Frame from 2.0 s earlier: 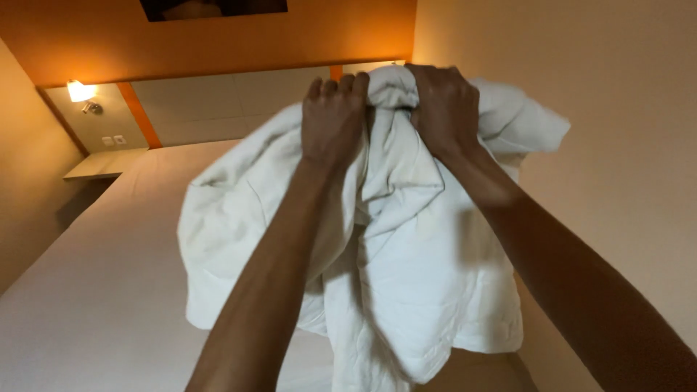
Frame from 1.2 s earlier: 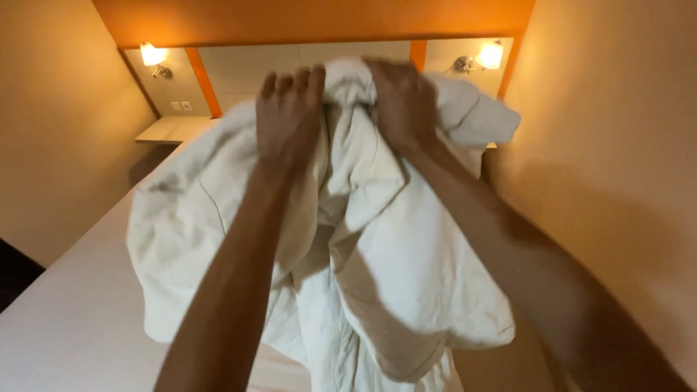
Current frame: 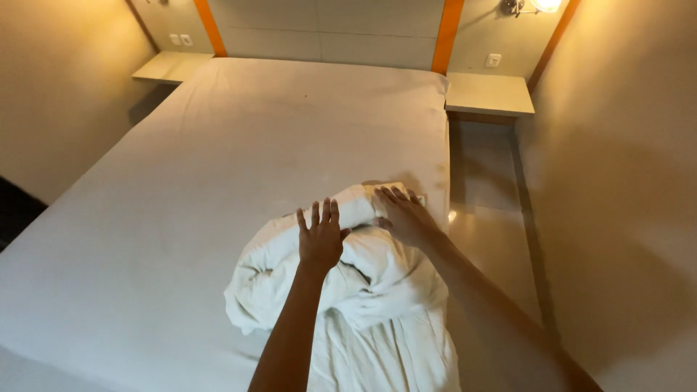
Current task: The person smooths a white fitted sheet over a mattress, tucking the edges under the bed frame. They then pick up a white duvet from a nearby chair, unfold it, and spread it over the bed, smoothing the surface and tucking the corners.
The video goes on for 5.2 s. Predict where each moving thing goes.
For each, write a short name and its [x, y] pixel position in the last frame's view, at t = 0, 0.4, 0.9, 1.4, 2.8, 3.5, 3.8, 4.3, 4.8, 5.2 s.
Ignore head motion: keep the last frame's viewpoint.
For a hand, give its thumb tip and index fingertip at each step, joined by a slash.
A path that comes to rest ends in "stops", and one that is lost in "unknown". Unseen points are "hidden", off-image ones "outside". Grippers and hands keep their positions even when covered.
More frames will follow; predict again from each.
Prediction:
white duvet: [354, 289] [354, 289] [354, 289] [354, 289] [329, 239] [311, 222] [300, 202] [304, 178] [307, 206] [307, 206]
left hand: [348, 229]/[331, 202] [361, 253]/[341, 224] [375, 263]/[356, 233] [395, 236]/[373, 212] [359, 207]/[350, 193] [323, 166]/[318, 150] [308, 138]/[300, 125] [291, 100]/[280, 87] [306, 139]/[295, 126] [321, 147]/[306, 135]
right hand: [375, 222]/[378, 190] [395, 242]/[397, 204] [399, 253]/[399, 213] [413, 226]/[409, 189] [375, 205]/[363, 186] [341, 155]/[328, 144] [321, 132]/[313, 121] [303, 92]/[297, 83] [309, 134]/[305, 120] [322, 142]/[318, 127]

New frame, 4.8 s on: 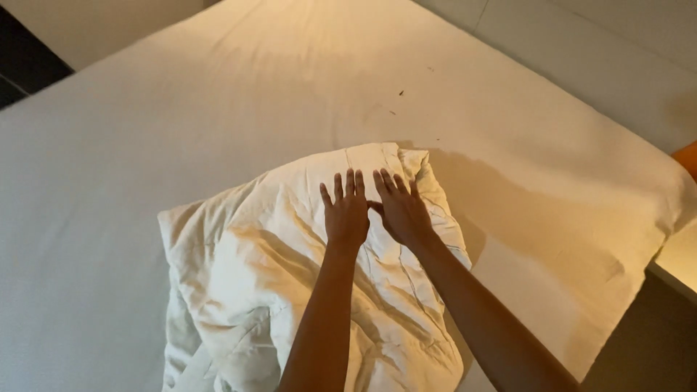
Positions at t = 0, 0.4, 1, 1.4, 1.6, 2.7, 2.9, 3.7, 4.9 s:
white duvet: [305, 272] [305, 272] [305, 272] [305, 272] [305, 272] [305, 272] [305, 272] [305, 272] [300, 370]
left hand: [362, 204]/[355, 171] [365, 261]/[349, 224] outside outside outside outside outside outside outside
right hand: [368, 204]/[378, 173] [368, 263]/[381, 225] outside outside outside outside outside outside outside

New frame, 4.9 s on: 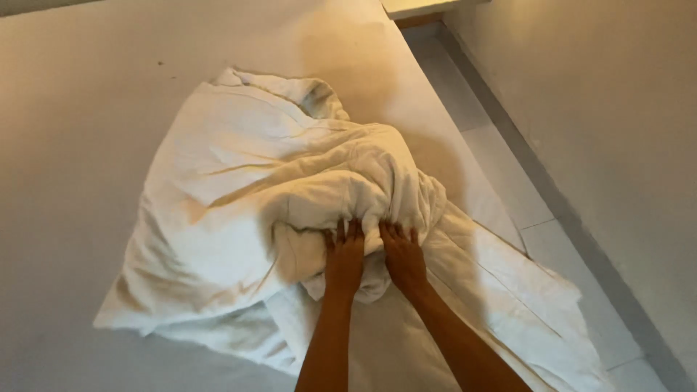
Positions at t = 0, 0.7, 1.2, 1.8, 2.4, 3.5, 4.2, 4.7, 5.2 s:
white duvet: [327, 212] [332, 249] [319, 261] [318, 264] [308, 262] [178, 276] [162, 275] [228, 269] [253, 284]
left hand: [358, 247]/[357, 220] [186, 284]/[176, 244] [158, 344]/[154, 307] [230, 310]/[211, 266] [270, 313]/[276, 275] [33, 303]/[37, 268] [41, 343]/[9, 312] [126, 374]/[112, 315] [138, 363]/[132, 333]
right hand: [394, 247]/[383, 221] [224, 269]/[201, 230] [188, 324]/[176, 289] [257, 296]/[276, 251] [305, 292]/[304, 260] [92, 302]/[72, 262] [40, 358]/[43, 301] [119, 376]/[132, 310] [154, 363]/[142, 329]

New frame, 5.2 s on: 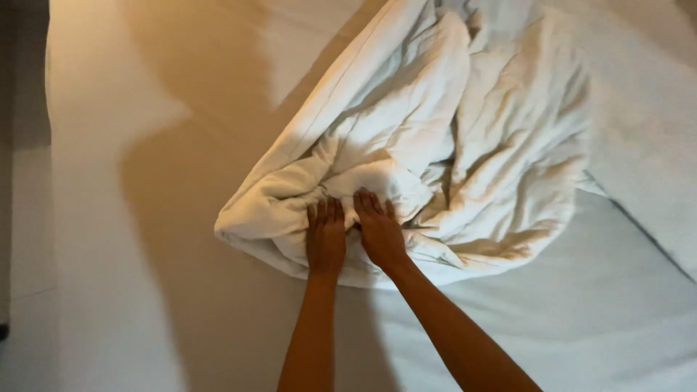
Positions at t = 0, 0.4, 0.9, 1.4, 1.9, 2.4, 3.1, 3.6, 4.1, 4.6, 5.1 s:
white duvet: [457, 152] [471, 125] [352, 132] [344, 127] [387, 122] [387, 122] [387, 122] [387, 122] [399, 167] [370, 130] [274, 78]
left hand: [349, 226]/[342, 200] [265, 211]/[266, 174] [79, 233]/[69, 191] [120, 253]/[120, 219] [104, 250]/[87, 212] [68, 292]/[53, 241] [115, 283]/[117, 233] [233, 245]/[253, 218] [225, 262]/[245, 240] [187, 186]/[206, 161] [126, 144]/[140, 114]
right hand: [368, 224]/[357, 193] [299, 206]/[284, 161] [113, 228]/[82, 180] [138, 250]/[125, 213] [96, 247]/[121, 187] [63, 272]/[110, 205] [148, 264]/[196, 216] [207, 265]/[260, 219] [225, 280]/[258, 248] [200, 206]/[211, 161] [143, 149]/[150, 108]

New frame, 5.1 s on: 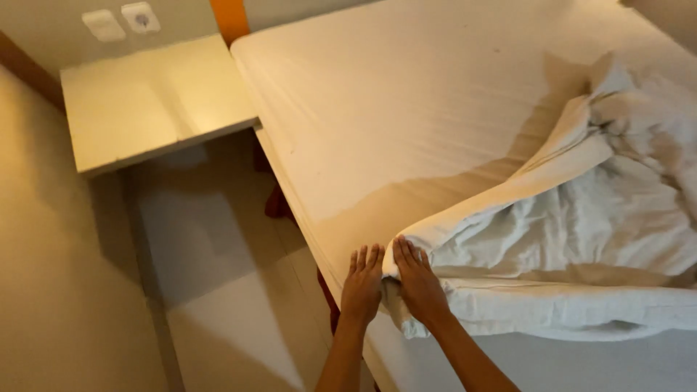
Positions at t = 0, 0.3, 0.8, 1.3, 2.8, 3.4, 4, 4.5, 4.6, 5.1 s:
white duvet: [577, 218] [535, 221] [511, 209] [544, 210] [472, 207] [452, 197] [397, 141] [396, 145] [394, 147] [409, 161]
left hand: [373, 275]/[380, 245] [362, 271]/[356, 241] [350, 252]/[329, 230] [414, 264]/[382, 229] [341, 215]/[305, 186] [331, 216]/[321, 187] [297, 126]/[292, 102] [303, 111]/[301, 92] [308, 105]/[300, 87] [311, 122]/[305, 99]
right hand: [398, 278]/[397, 240] [366, 275]/[370, 238] [386, 231]/[377, 201] [405, 253]/[385, 219] [345, 207]/[343, 163] [363, 188]/[341, 164] [330, 112]/[315, 90] [333, 105]/[324, 80] [329, 107]/[329, 80] [325, 125]/[337, 98]

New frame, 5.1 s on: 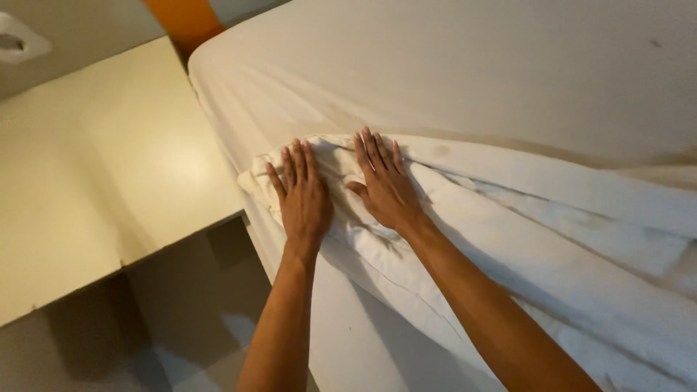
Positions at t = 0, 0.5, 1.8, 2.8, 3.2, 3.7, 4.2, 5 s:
white duvet: [523, 250] [631, 296] outside outside outside outside outside outside
left hand: [319, 178]/[303, 143] [455, 313]/[459, 270] outside outside outside outside outside outside
right hand: [345, 183]/[359, 134] [472, 294]/[488, 246] outside outside outside outside outside outside

